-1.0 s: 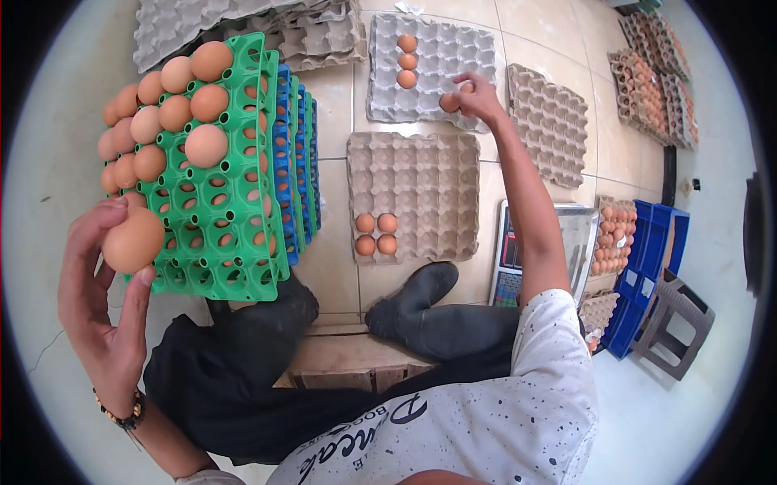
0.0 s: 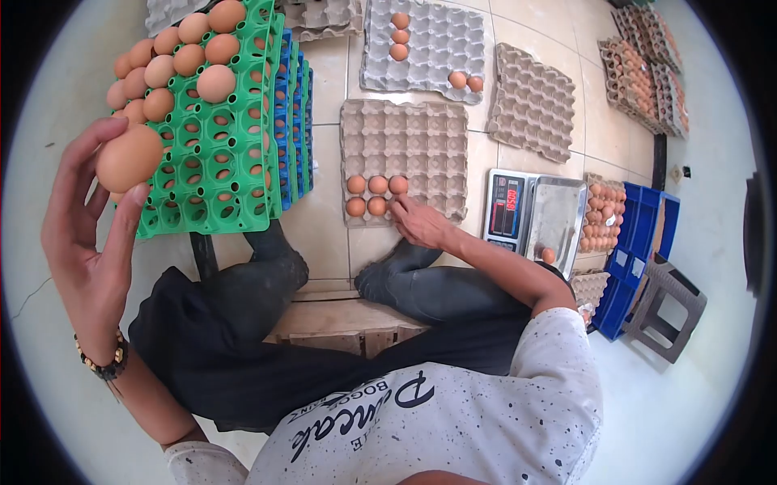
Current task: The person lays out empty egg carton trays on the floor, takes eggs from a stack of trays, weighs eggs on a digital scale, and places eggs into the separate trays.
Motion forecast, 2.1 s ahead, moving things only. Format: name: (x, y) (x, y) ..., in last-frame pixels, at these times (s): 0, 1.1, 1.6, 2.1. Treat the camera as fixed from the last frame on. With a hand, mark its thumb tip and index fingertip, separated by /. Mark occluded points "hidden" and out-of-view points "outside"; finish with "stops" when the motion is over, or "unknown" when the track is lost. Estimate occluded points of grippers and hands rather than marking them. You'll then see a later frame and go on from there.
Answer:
brown egg: (129, 159) (155, 139) (146, 158) (194, 168)
pair of brown eggs: (466, 81) (483, 77) (446, 207) (427, 230)
left hand: (131, 184)/(114, 128) (153, 166)/(146, 109) (144, 184)/(131, 123) (203, 194)/(195, 121)
right hand: (401, 225)/(396, 211) (470, 82)/(482, 95) (434, 205)/(450, 200) (416, 196)/(419, 183)

